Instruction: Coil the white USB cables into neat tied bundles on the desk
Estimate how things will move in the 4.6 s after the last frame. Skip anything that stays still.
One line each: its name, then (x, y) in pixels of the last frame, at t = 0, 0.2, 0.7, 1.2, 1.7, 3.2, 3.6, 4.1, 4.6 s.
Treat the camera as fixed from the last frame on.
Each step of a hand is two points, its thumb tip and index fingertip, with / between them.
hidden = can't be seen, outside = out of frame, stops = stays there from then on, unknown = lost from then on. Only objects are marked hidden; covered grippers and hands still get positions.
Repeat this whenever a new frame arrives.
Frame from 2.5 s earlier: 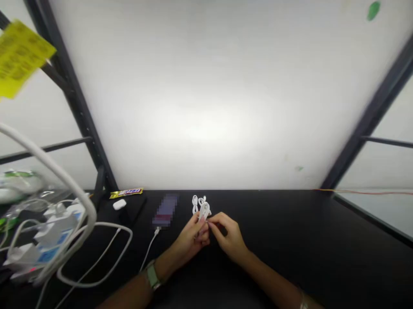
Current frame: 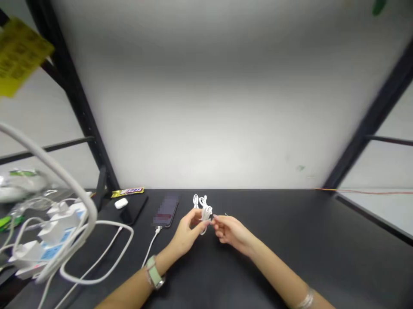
coiled white USB cable: (206, 217) (203, 220) (205, 225) stops
left hand: (209, 222)/(209, 217) (205, 217)/(206, 215) (206, 219)/(209, 225) (207, 220)/(208, 228) (207, 222)/(208, 229) (207, 221)/(210, 223) (207, 221)/(209, 221) (209, 224)/(210, 224) (208, 221)/(211, 223)
right hand: (214, 218)/(214, 223) (213, 221)/(213, 217) (216, 226)/(208, 223) (217, 226)/(209, 223) (214, 226)/(209, 223) (216, 225)/(213, 227) (214, 223)/(213, 228) (214, 228)/(212, 231) (218, 225)/(213, 219)

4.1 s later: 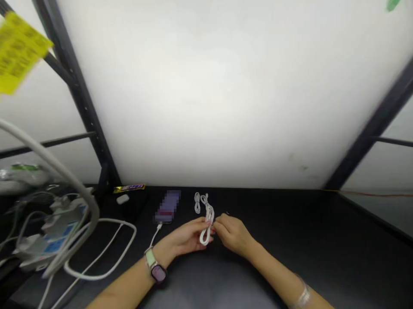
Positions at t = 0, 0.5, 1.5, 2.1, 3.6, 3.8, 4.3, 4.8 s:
left hand: (211, 223)/(211, 223) (210, 220)/(212, 223) (210, 222)/(212, 231) (211, 221)/(212, 216) (210, 221)/(211, 217) (210, 221)/(212, 217) (209, 220)/(212, 219) (208, 217)/(210, 214)
right hand: (215, 227)/(213, 230) (219, 224)/(214, 218) (217, 226)/(212, 226) (212, 222)/(216, 227) (211, 222)/(214, 225) (212, 223)/(214, 226) (214, 221)/(217, 225) (216, 215)/(214, 220)

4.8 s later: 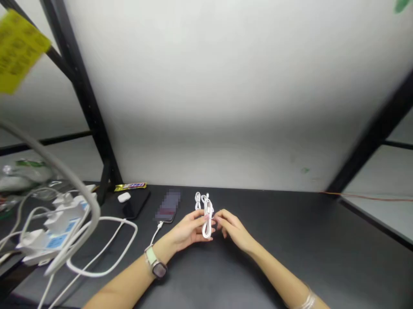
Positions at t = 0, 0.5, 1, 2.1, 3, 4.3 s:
left hand: (209, 217)/(210, 214) (209, 217)/(212, 216) (210, 223)/(213, 228) (213, 223)/(209, 225) (212, 219)/(212, 220) (210, 219)/(211, 220)
right hand: (217, 216)/(215, 221) (217, 219)/(215, 222) (220, 232)/(212, 228) (219, 234)/(211, 230) (215, 219)/(215, 224) (214, 219)/(213, 226)

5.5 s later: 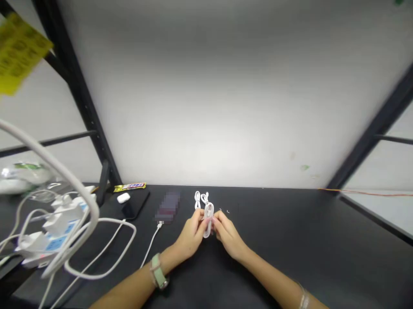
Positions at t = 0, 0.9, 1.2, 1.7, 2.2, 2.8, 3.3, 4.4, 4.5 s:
coiled white USB cable: (208, 220) (210, 224) (210, 223) (210, 223) (209, 219) (212, 233) (208, 215) (209, 224) (210, 223)
left hand: (210, 219)/(211, 219) (213, 228)/(215, 222) (214, 228)/(215, 221) (214, 230)/(214, 219) (214, 226)/(209, 221) (206, 226)/(214, 229) (207, 218)/(208, 212) (213, 222)/(216, 221) (213, 223)/(216, 219)
right hand: (214, 217)/(215, 227) (213, 230)/(216, 234) (215, 229)/(216, 234) (215, 228)/(218, 236) (215, 225)/(215, 233) (211, 218)/(219, 229) (215, 214)/(212, 225) (216, 223)/(214, 228) (216, 224)/(215, 229)

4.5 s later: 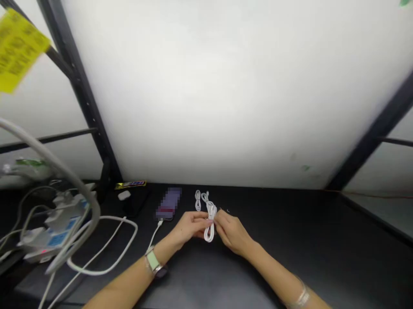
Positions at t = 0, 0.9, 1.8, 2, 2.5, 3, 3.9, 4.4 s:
coiled white USB cable: (210, 222) (207, 218) (220, 200) stops
coiled white USB cable: (206, 198) (206, 198) (206, 198) (206, 198) (207, 202) (206, 210) (207, 214) (206, 220)
left hand: (213, 222)/(216, 218) (210, 216)/(206, 212) (211, 222)/(209, 219) (211, 223)/(209, 219) (211, 222)/(207, 219) (210, 221)/(207, 219) (211, 215)/(213, 218) (210, 218)/(206, 226)
right hand: (216, 223)/(215, 228) (214, 215)/(215, 220) (223, 209)/(222, 211) (220, 210)/(218, 201) (213, 219)/(210, 213) (214, 220)/(216, 223) (211, 215)/(214, 221) (215, 224)/(207, 226)

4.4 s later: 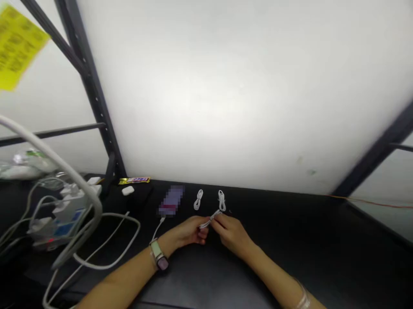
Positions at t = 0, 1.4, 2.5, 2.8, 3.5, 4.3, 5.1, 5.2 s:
left hand: (213, 218)/(209, 226) (213, 220)/(213, 229) (211, 215)/(212, 226) (210, 216)/(213, 221) (212, 215)/(217, 220) (213, 215)/(218, 217) stops
right hand: (217, 224)/(209, 226) (225, 206)/(225, 212) (214, 215)/(215, 218) (213, 217)/(215, 219) (214, 217)/(210, 215) (215, 216)/(213, 214) (215, 219)/(218, 217) (216, 219)/(218, 217)

